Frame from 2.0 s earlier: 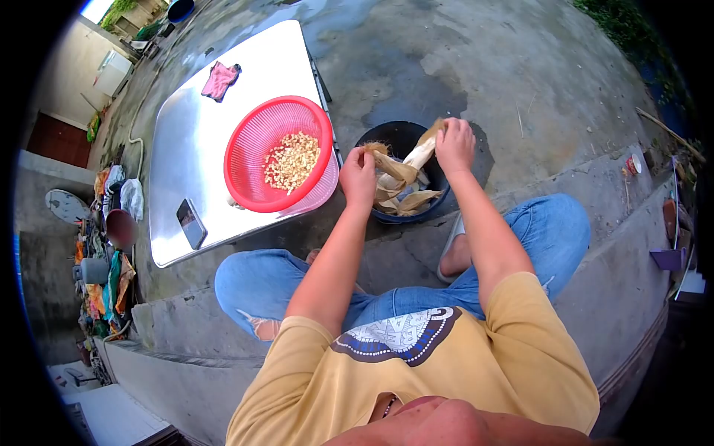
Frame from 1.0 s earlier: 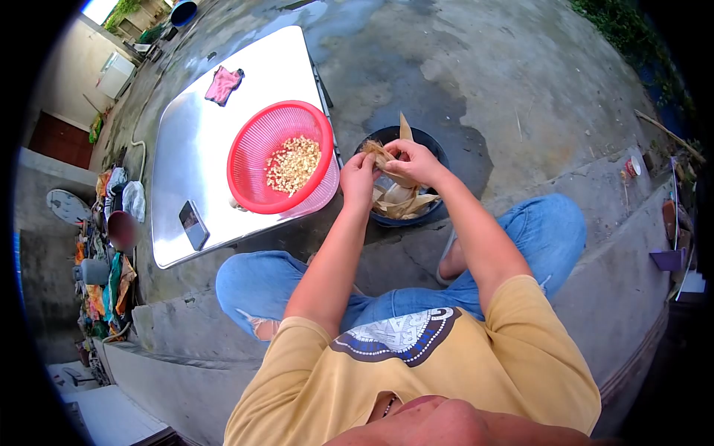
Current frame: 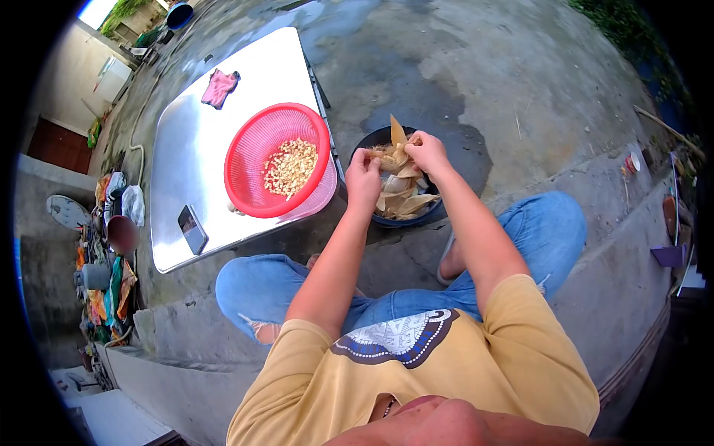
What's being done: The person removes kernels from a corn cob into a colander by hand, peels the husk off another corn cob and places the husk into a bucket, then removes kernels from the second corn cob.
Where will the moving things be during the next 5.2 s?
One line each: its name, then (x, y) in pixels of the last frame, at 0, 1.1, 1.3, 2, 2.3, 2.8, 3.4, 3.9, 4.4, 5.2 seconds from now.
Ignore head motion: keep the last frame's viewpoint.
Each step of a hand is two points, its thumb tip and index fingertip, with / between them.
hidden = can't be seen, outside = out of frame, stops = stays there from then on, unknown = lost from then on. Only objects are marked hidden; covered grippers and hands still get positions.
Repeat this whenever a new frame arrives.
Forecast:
pale yellow corn cob: (389, 161) (375, 158) (375, 158) (412, 138) (405, 145) (390, 154) (414, 157) (422, 133) (412, 139) (384, 141)
dry tan corn husk: (399, 159) (415, 138) (409, 142) (397, 165) (395, 169) (388, 185) (405, 185) (409, 172) (409, 182) (411, 180)
left hand: (377, 159)/(378, 156) (359, 155)/(360, 152) (358, 156)/(357, 151) (396, 170)/(386, 153) (395, 172)/(383, 159) (393, 180)/(383, 183) (399, 182)/(394, 176) (405, 171)/(384, 141) (402, 172)/(386, 155) (382, 159)/(372, 144)
right hand: (409, 147)/(413, 147) (392, 161)/(393, 156) (380, 165)/(387, 153) (421, 119)/(425, 125) (407, 128)/(413, 132) (383, 152)/(397, 142) (421, 131)/(421, 143) (436, 106)/(433, 115) (411, 123)/(426, 124) (404, 171)/(402, 169)

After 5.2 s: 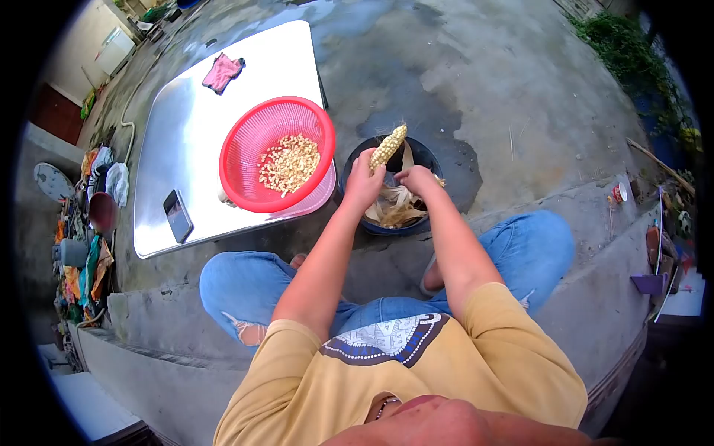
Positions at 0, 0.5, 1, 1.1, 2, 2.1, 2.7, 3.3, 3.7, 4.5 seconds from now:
pale yellow corn cob: (386, 148) (388, 140) (318, 112) (292, 103) (244, 127) (242, 126) (241, 133) (258, 125) (250, 127) (257, 128)
left hand: (382, 166)/(374, 150) (374, 163)/(372, 139) (300, 134)/(285, 100) (287, 120)/(268, 87) (242, 119)/(253, 120) (241, 121)/(250, 122) (241, 127)/(248, 129) (262, 120)/(262, 121) (253, 117)/(257, 121) (265, 125)/(265, 124)
right hand: (400, 180)/(397, 178) (431, 124)/(430, 117) (372, 68)/(366, 67) (335, 79)/(326, 80) (283, 130)/(279, 130) (279, 137)/(277, 137) (273, 141)/(272, 137) (288, 138)/(285, 139) (281, 134)/(276, 137) (286, 132)/(284, 131)

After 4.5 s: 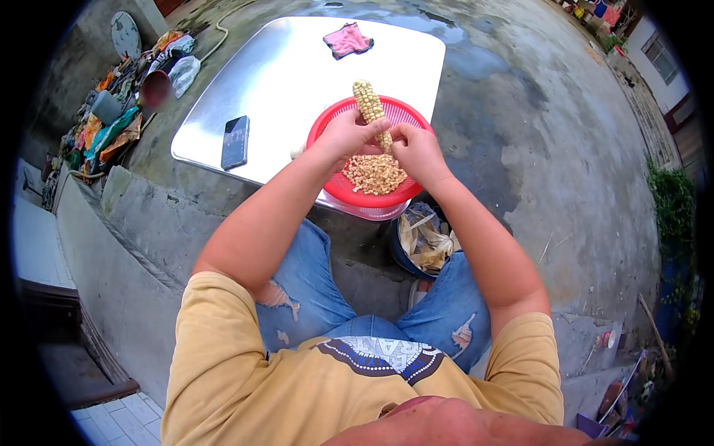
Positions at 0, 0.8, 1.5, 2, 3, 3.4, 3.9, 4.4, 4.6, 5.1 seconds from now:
pale yellow corn cob: (374, 116) (367, 116) (359, 115) (358, 112) (355, 111) (361, 106) (351, 109) stops
left hand: (387, 121)/(383, 118) (384, 115)/(375, 116) (381, 111)/(374, 116) (388, 117)/(375, 114) (383, 112)/(374, 112) (388, 118)/(370, 111) (379, 105)/(369, 105) (376, 100)/(371, 104) (382, 104)/(377, 106) (373, 102)/(373, 104)
right hand: (397, 138)/(394, 135) (386, 143)/(381, 138) (386, 139)/(378, 135) (385, 141)/(380, 140) (387, 135)/(384, 136) (388, 135)/(390, 137) (390, 130)/(385, 122) (387, 128)/(388, 132) (391, 130)/(393, 132) (395, 131)/(398, 126)

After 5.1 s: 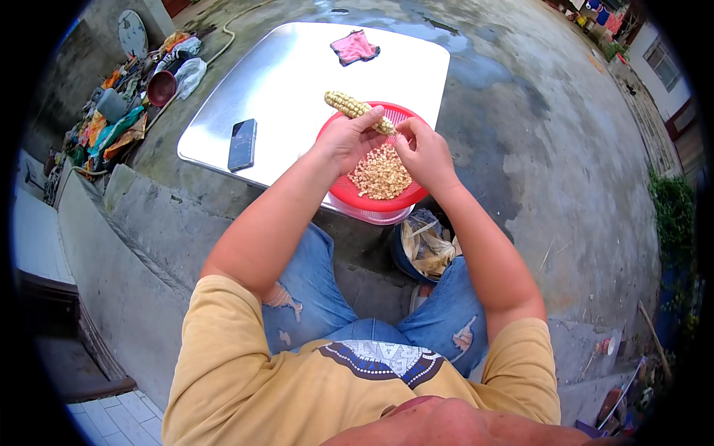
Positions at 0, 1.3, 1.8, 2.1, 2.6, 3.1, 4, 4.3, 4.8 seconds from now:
pale yellow corn cob: (360, 113) (372, 114) (371, 116) (363, 110) (367, 110) (375, 116) stops
left hand: (380, 108)/(379, 110) (396, 126)/(387, 117) (393, 127)/(386, 119) (382, 114)/(381, 114) (389, 116)/(393, 117) (393, 129)/(393, 123) stops

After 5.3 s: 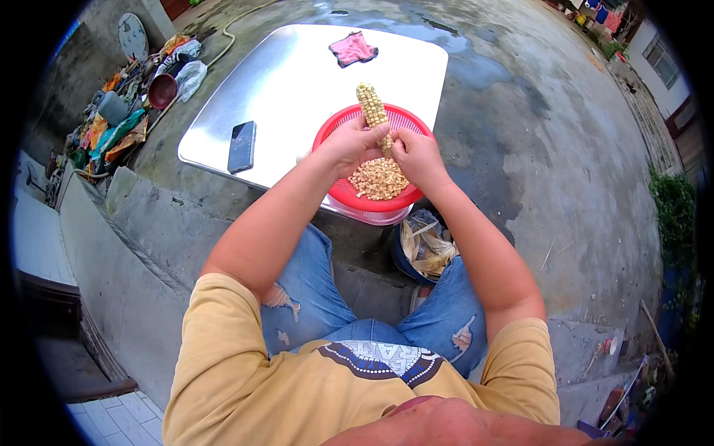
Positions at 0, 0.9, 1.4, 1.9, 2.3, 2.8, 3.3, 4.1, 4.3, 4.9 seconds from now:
pale yellow corn cob: (375, 115) (369, 117) (373, 114) (374, 116) (371, 113) (368, 112) (366, 117) (368, 119) (364, 117) (362, 121)
left hand: (386, 123)/(388, 121) (382, 120)/(381, 119) (382, 114)/(384, 118) (378, 116)/(382, 118) (378, 117)/(382, 116) (380, 112)/(379, 114) (379, 116)/(376, 117) stops

